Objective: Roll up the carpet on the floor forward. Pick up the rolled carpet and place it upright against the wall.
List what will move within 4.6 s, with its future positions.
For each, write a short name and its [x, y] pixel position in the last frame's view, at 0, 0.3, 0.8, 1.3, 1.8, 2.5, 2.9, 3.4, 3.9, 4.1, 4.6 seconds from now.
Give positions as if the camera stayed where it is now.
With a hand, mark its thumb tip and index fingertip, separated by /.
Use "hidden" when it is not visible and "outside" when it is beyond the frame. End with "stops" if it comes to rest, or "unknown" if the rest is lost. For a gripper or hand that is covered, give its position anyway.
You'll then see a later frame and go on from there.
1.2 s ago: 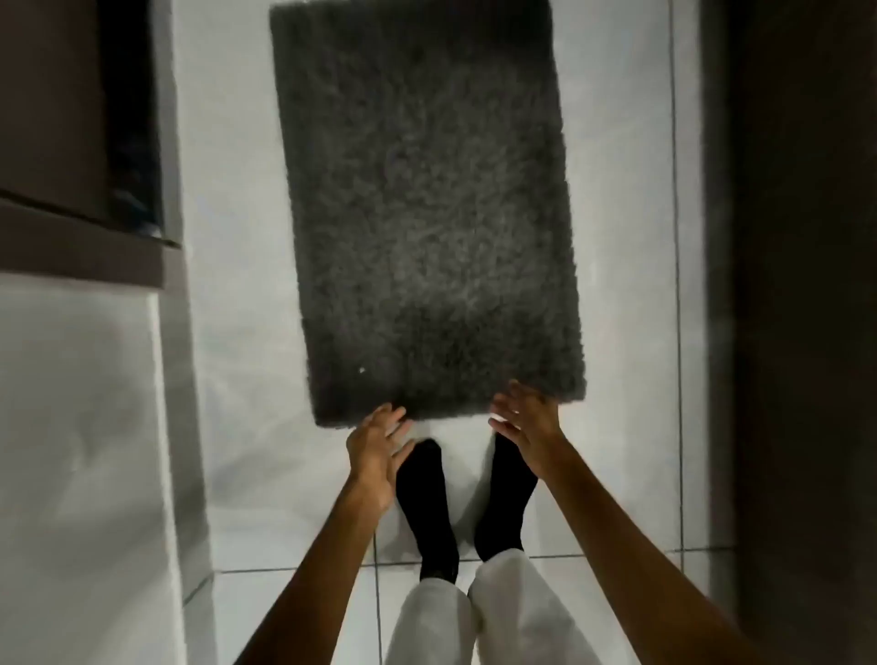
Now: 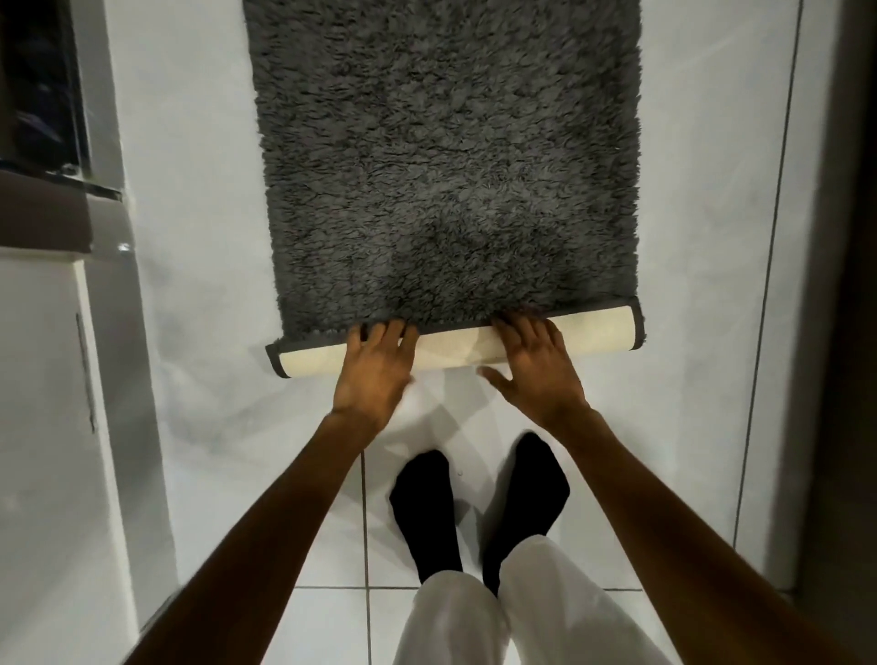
dark gray shaggy carpet with cream backing: [449, 185] [451, 192] [445, 82] outside outside outside outside outside outside hidden outside
left hand: [412, 375]/[410, 328] [401, 330]/[410, 299] [463, 264]/[416, 211] [446, 221]/[416, 167] [439, 74]/[402, 19] outside outside outside outside unknown
right hand: [490, 365]/[503, 321] [502, 324]/[510, 301] [488, 334]/[502, 286] [465, 169]/[502, 113] [466, 122]/[497, 55] outside outside outside outside unknown

